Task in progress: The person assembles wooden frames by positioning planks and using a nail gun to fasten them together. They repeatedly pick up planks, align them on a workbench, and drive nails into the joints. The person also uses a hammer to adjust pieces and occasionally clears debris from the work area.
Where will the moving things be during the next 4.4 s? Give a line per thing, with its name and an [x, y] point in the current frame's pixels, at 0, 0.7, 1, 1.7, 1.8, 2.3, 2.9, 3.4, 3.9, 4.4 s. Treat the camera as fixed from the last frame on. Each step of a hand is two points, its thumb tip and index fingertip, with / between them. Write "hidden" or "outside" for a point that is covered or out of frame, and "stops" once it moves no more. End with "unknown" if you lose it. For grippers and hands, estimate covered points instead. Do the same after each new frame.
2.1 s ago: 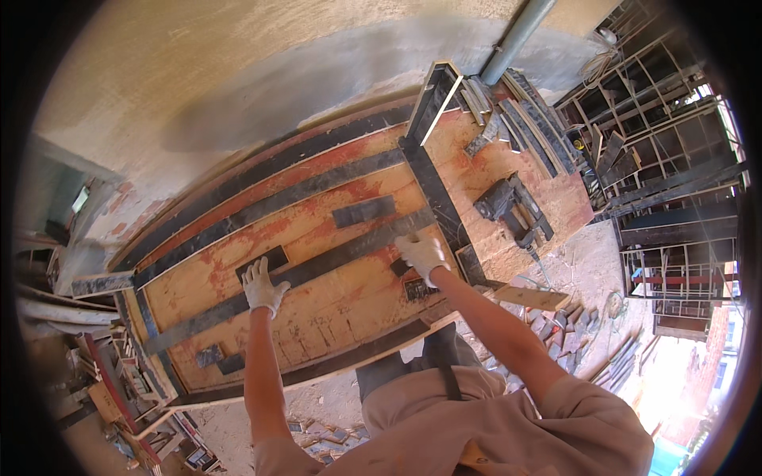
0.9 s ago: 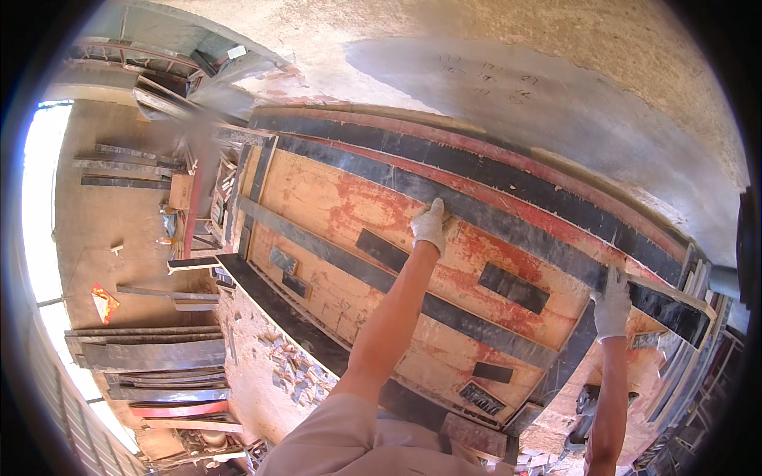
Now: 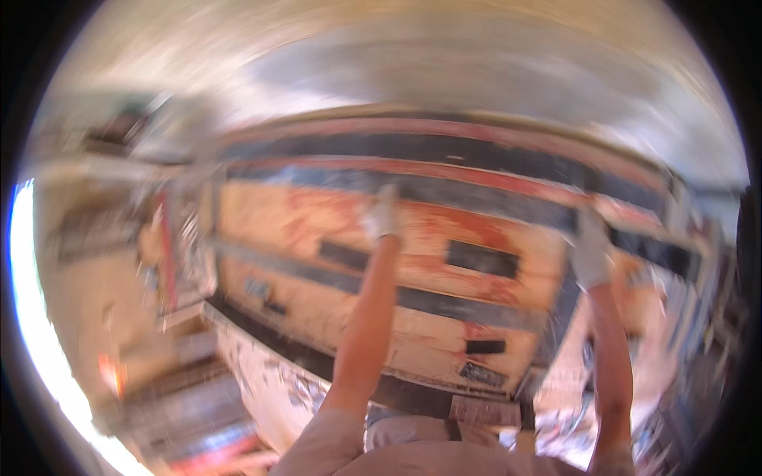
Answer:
short dark plywood strip: [482, 259] [482, 259] [482, 259] [482, 259] [482, 259] [482, 259] [482, 259] [482, 262] [565, 222] [573, 226]
long dark plank: [399, 187] [460, 195] [462, 193] [470, 198] [470, 198] [464, 197] [449, 196] [431, 193] stops
dark plywood frame section with upright ends: [562, 309] [560, 306] [562, 306] [560, 306] [560, 306] [553, 311] [550, 318] stops
left hand: [382, 191]/[362, 197] [492, 220]/[503, 186] [494, 220]/[508, 185] [505, 219]/[519, 184] [539, 230]/[553, 194] [558, 225]/[564, 202] [555, 226]/[571, 202] [474, 277]/[492, 239] [552, 236]/[568, 213] [563, 240]/[576, 215]
right hand: [574, 229]/[579, 201] [556, 261]/[578, 248] [560, 261]/[582, 248] [558, 262]/[582, 247] stops

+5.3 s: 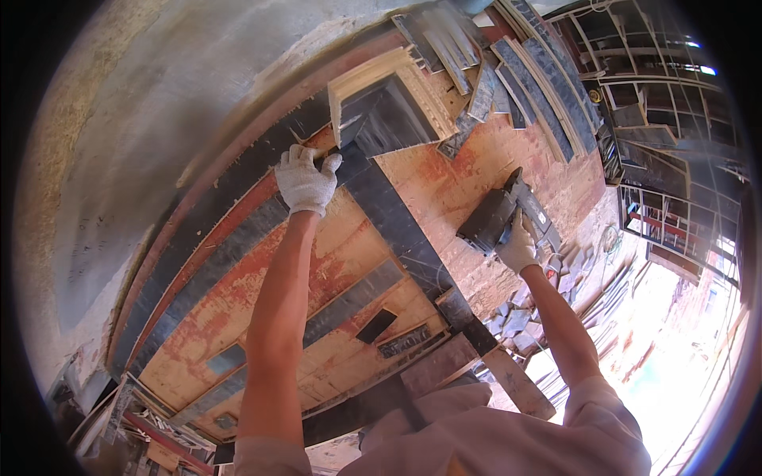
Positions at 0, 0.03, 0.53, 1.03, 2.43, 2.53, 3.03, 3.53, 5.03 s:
black pneumatic nail gun: [506, 219] [507, 218] [494, 227] [384, 218] [386, 217] [383, 216] [372, 222] [364, 233] [515, 310]
short dark plywood strip: [333, 164] [334, 163] [336, 164] [339, 164] [305, 186] [305, 187] [289, 197] [293, 196] [319, 188]
dark plywood piece with printed lettering: [404, 342] [404, 342] [404, 342] [404, 342] [404, 342] [404, 342] [404, 342] [404, 342] [415, 330]
left hand: [336, 156]/[319, 156] [335, 156]/[318, 157] [335, 151]/[320, 161] [333, 151]/[321, 158] [306, 219]/[281, 186] [306, 221]/[283, 188] [303, 216]/[283, 188] [302, 215]/[282, 188] [415, 337]/[408, 323]
right hand: [498, 243]/[522, 208] [499, 242]/[522, 207] [495, 256]/[505, 218] [398, 228]/[400, 190] [397, 239]/[400, 195] [394, 241]/[396, 190] [363, 253]/[371, 260] [356, 252]/[356, 253] [489, 328]/[491, 343]

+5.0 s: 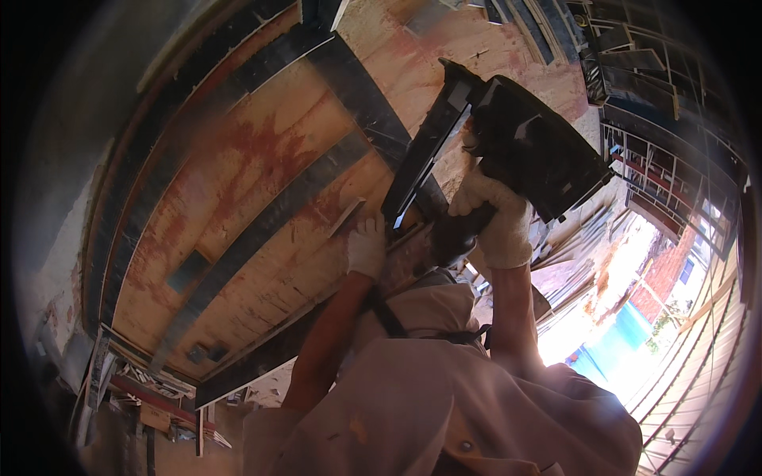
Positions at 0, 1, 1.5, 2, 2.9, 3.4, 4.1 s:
black pneumatic nail gun: [500, 155] [405, 130] [395, 126] [367, 124] [371, 126] [357, 90] [492, 139]
dark plywood piece with printed lettering: [387, 226] [325, 40] [329, 45] [321, 52] [321, 46] stops
left hand: [387, 236]/[379, 219] [318, 38]/[303, 27] [319, 41]/[300, 20] [322, 41]/[296, 20] [333, 12]/outside unknown
right hand: [470, 186]/[474, 206] [397, 127]/[389, 130] [376, 121]/[383, 140] [352, 112]/[354, 125] [351, 121]/[345, 135] [327, 86]/[322, 118] [442, 144]/[430, 164]

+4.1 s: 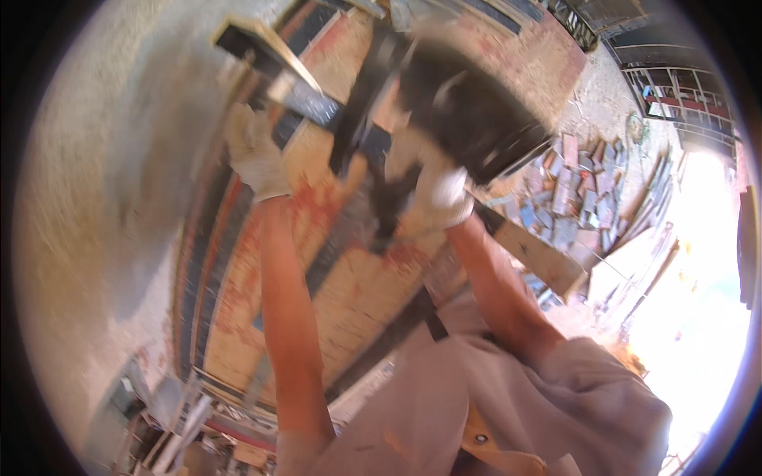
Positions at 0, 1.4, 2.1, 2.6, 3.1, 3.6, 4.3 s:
black pneumatic nail gun: [435, 125] [519, 161] [485, 164] [482, 162] [488, 176] [486, 180] [523, 157]
left hand: [259, 112]/[239, 105] [460, 212]/[460, 226] [468, 215]/[463, 229] [466, 218]/[455, 229] [558, 271]/[545, 260] [550, 270]/[542, 260] [539, 263]/[536, 255]
right hand: [391, 149]/[393, 168] [525, 188]/[517, 175] [497, 179]/[502, 176] [506, 184]/[511, 176] [517, 182]/[521, 171] [519, 186]/[527, 178] [539, 176]/[540, 168]

